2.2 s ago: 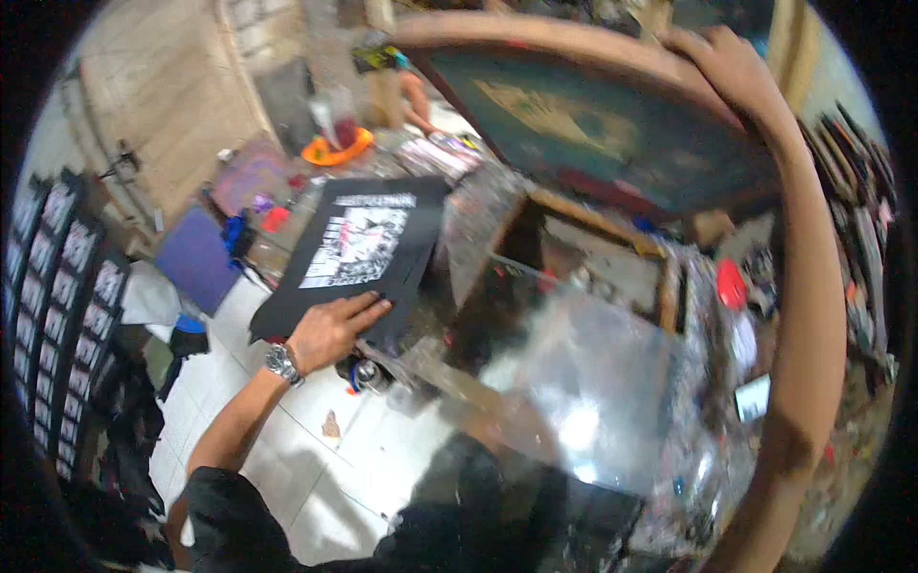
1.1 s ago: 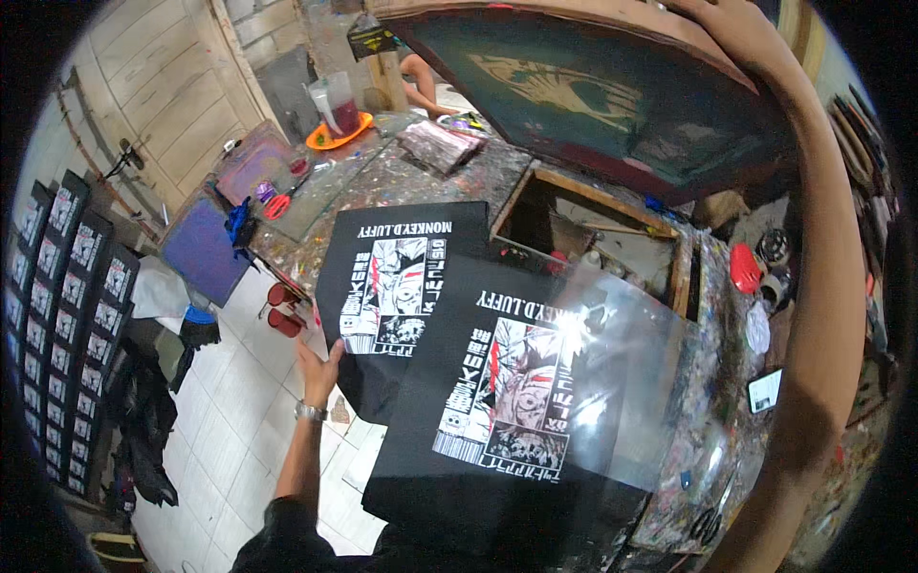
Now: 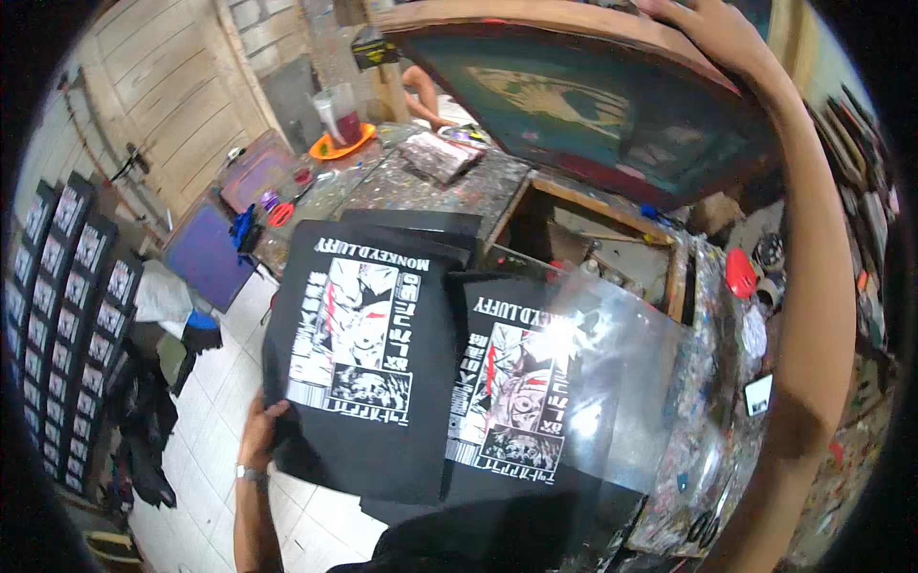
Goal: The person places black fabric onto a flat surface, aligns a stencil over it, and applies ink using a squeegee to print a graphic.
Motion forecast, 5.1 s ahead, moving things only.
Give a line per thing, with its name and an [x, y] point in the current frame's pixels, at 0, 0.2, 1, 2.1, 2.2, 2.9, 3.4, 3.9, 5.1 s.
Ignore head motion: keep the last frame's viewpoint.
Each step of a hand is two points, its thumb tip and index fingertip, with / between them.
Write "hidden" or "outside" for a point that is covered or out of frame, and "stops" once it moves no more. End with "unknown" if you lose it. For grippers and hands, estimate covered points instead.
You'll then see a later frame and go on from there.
wooden screen printing frame: [581, 97] [587, 91] [595, 82] [589, 113] [606, 117] [588, 121] [577, 107] [577, 113] [592, 113]
black printed fabric: [359, 344] [374, 348] [387, 313] [365, 389] [389, 379] [466, 349] [488, 423] [505, 401] [536, 389]
black printed fabric: [423, 226] [423, 226] [450, 222] hidden hidden hidden [503, 287] hidden hidden
left hand: [288, 403]/[280, 380] [314, 346]/[294, 314] [418, 216]/[415, 210] [410, 284]/[410, 267] [445, 290]/[444, 274] [357, 318]/[358, 301] [388, 497]/[389, 472] [419, 424]/[414, 385] [431, 394]/[431, 349]
right hand: outside/[697, 23] [676, 4]/outside [706, 15]/[685, 4] [648, 21]/[677, 34] [655, 19]/[680, 32] [649, 20]/[677, 29] [642, 16]/[665, 23] [650, 19]/[669, 25] [638, 4]/[650, 1]

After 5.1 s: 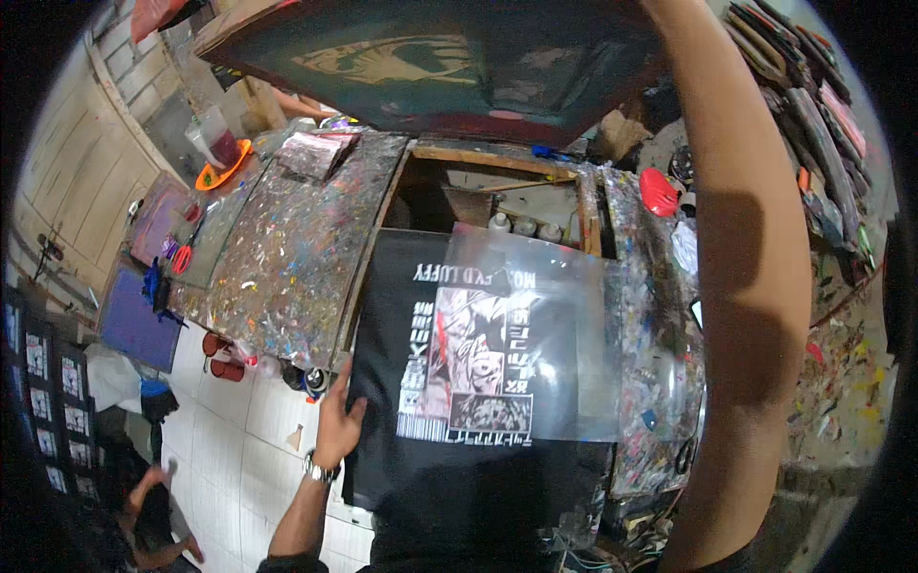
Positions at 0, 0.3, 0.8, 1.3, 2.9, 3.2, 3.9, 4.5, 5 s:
wooden screen printing frame: [438, 69] [443, 53] [434, 59] [441, 58] hidden [439, 76] [445, 70] [438, 54] [439, 260]
transparent alignment film: [528, 332] [528, 332] [528, 332] [528, 332] [528, 332] [528, 332] [528, 332] [564, 334] [586, 344]
black printed fabric: [466, 365] [485, 341] [490, 330] [493, 343] [495, 336] [494, 333] [496, 332] [462, 449] [462, 449]
left hand: [362, 401]/[347, 357] [370, 377]/[357, 336] [383, 359]/[384, 318] [379, 370]/[376, 330] [410, 412]/[406, 354] [412, 410]/[409, 352] [417, 425]/[417, 361] [551, 420]/[540, 361] [391, 393]/[376, 372]

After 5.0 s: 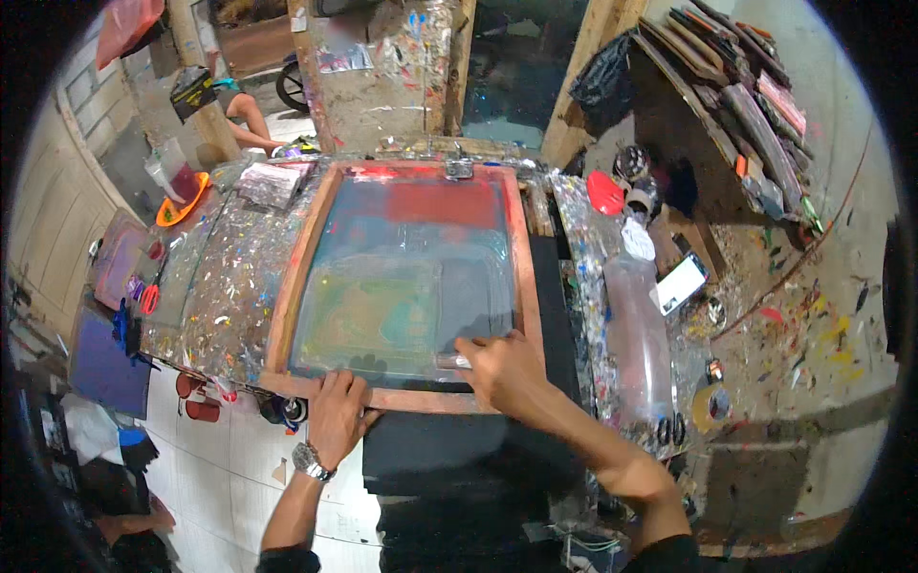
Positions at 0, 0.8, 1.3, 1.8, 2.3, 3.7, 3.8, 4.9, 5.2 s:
wooden screen printing frame: [409, 279] [409, 283] [411, 282] [413, 286] [377, 206] [364, 94] [386, 94] [406, 101] [408, 101]
small squeegee: [466, 358] [476, 243] [461, 246] [470, 386] [474, 130] outside [502, 0] hidden hidden
transparent alignment film: [635, 341] [635, 341] [635, 341] [635, 341] [535, 343] [493, 339] [503, 343] [490, 349] [490, 349]
left hand: [377, 411]/[361, 392] [395, 420]/[374, 406] [393, 421]/[370, 405] [391, 419]/[366, 399] [496, 420]/[478, 379] [446, 413]/[443, 378] [515, 431]/[521, 399] [408, 429]/[397, 378] [407, 427]/[395, 374]
right hand: [461, 378]/[469, 359] [476, 259]/[476, 245] [455, 265]/[462, 252] [473, 402]/[470, 383] [430, 161]/[507, 138] outside/[530, 14] [464, 0]/[531, 17] outside outside

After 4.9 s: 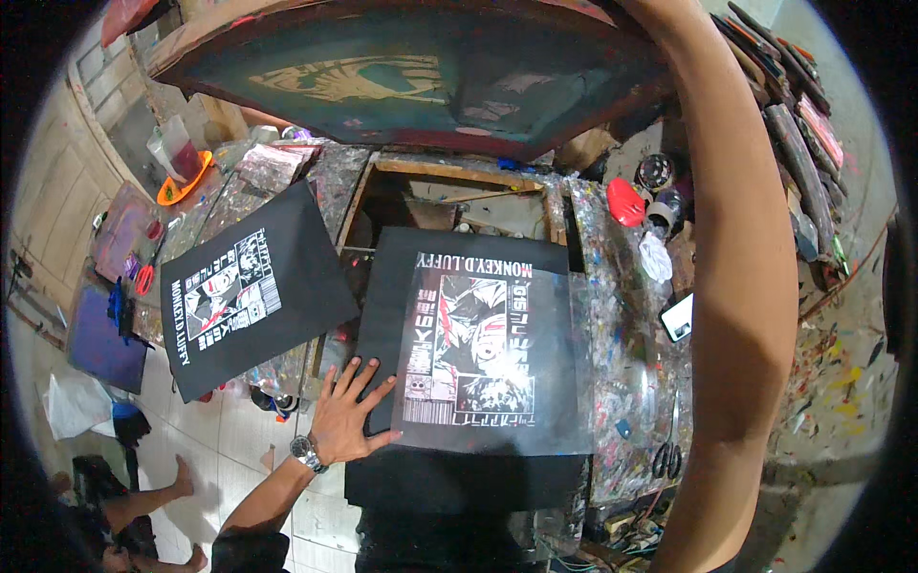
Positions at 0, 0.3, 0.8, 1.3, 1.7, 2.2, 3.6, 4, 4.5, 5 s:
wooden screen printing frame: [416, 79] [419, 79] [420, 84] [404, 72] [406, 284] [409, 282] [413, 107] [438, 86] [411, 68] [398, 93]
small squeegee: hidden hidden hidden hidden [459, 363] [463, 275] [460, 3] outside outside outside
transparent alignment film: [495, 361] [495, 361] [495, 361] [558, 354] [664, 394] [664, 394] [556, 363] [683, 374] [614, 368] [550, 360]
black printed fabric: [466, 351] [465, 350] [466, 351] [446, 470] [446, 470] [446, 470] [446, 470] [450, 348] [234, 281] [231, 292]
left hand: [398, 435]/[392, 381] [398, 433]/[391, 377] [400, 438]/[391, 377] [531, 422]/[547, 384] [365, 416]/[353, 395] [384, 425]/[362, 409] [529, 453]/[539, 403] [397, 230]/[400, 217] [122, 310]/[112, 312] [547, 449]/[557, 418]
right hand: outside outside outside outside [461, 376]/[476, 357] [469, 290]/[468, 273] [434, 15]/[523, 30] outside/[472, 1] outside outside

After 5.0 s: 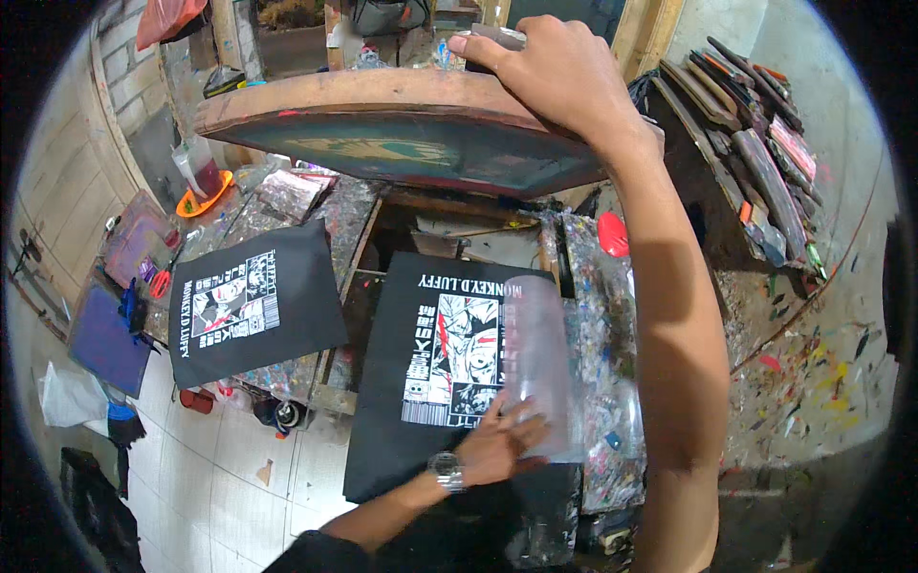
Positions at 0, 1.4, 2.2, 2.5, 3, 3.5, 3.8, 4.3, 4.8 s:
wooden screen printing frame: [423, 136] [442, 121] [435, 123] [429, 121] [416, 298] [414, 301] [416, 301] [418, 302] [448, 159]
small squeegee: [495, 39] hidden hidden hidden [460, 369] [468, 293] [471, 268] [457, 404] [466, 290]
transparent alignment film: [542, 370] [495, 375] [495, 375] [509, 365] [554, 353] [554, 353] [554, 353] [554, 353] [548, 398]
black printed fabric: [452, 365] [470, 364] [469, 364] [434, 469] stops
left hand: [540, 456]/[550, 427] [416, 430]/[416, 381] [413, 425]/[412, 377] [475, 428]/[479, 400] [368, 412]/[360, 390] [384, 428]/[366, 411] [381, 429]/[364, 413] [379, 430]/[363, 403] [500, 469]/[499, 412]
right hand: [463, 50]/[523, 55] [483, 18]/[514, 8] [470, 3]/outside [473, 11]/[525, 30] [452, 385]/[471, 370] [471, 302]/[473, 293] [473, 272]/[476, 260] [454, 412]/[460, 394] [442, 93]/[503, 91]

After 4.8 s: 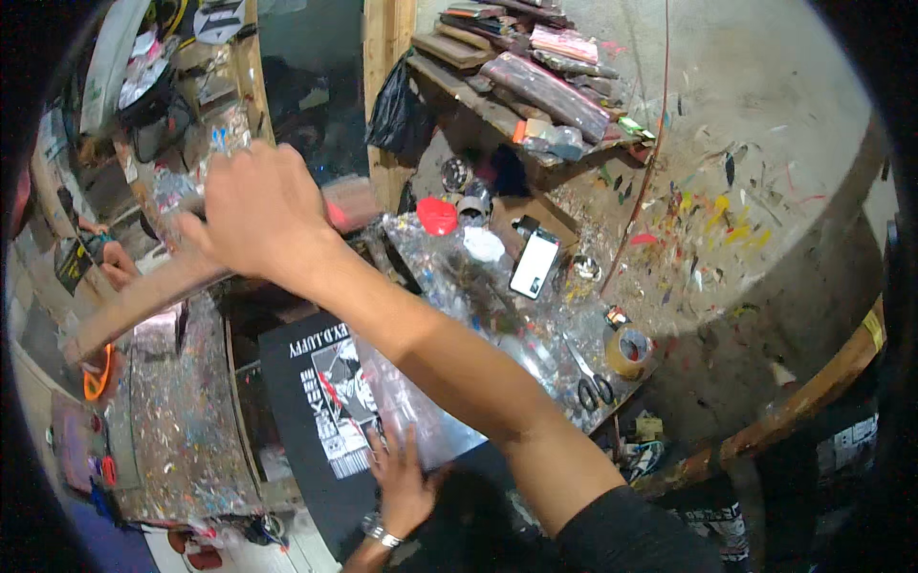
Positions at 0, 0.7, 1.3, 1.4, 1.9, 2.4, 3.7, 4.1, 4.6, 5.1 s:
wooden screen printing frame: [215, 265] [195, 236] [201, 235] [204, 239] [205, 231] [213, 224] [214, 229] [214, 229] [212, 236] [193, 282]
small squeegee: [299, 352] [202, 131] hidden hidden hidden hidden hidden hidden [223, 123] [225, 197]
transparent alignment film: [416, 401] [371, 399] [371, 399] [371, 399] [371, 399] [371, 399] [371, 399] [371, 399] [387, 397] [421, 384]
black printed fabric: [351, 408] [361, 406] [183, 468] [179, 469] [179, 469] [179, 469] hidden hidden hidden hidden
left hand: [444, 475]/[407, 430] [265, 337]/[260, 326] [142, 504]/[122, 505] [295, 465]/[275, 446] [353, 477]/[327, 441] [343, 479]/[316, 439] unknown
right hand: [186, 218]/[229, 183] [185, 153]/[214, 134] [200, 131]/[257, 113] [198, 132]/[258, 115] [192, 116]/[244, 99] [208, 107]/[217, 95] [202, 110]/[203, 98] [198, 109]/[211, 95] [200, 148]/[248, 114] [201, 223]/[255, 190]

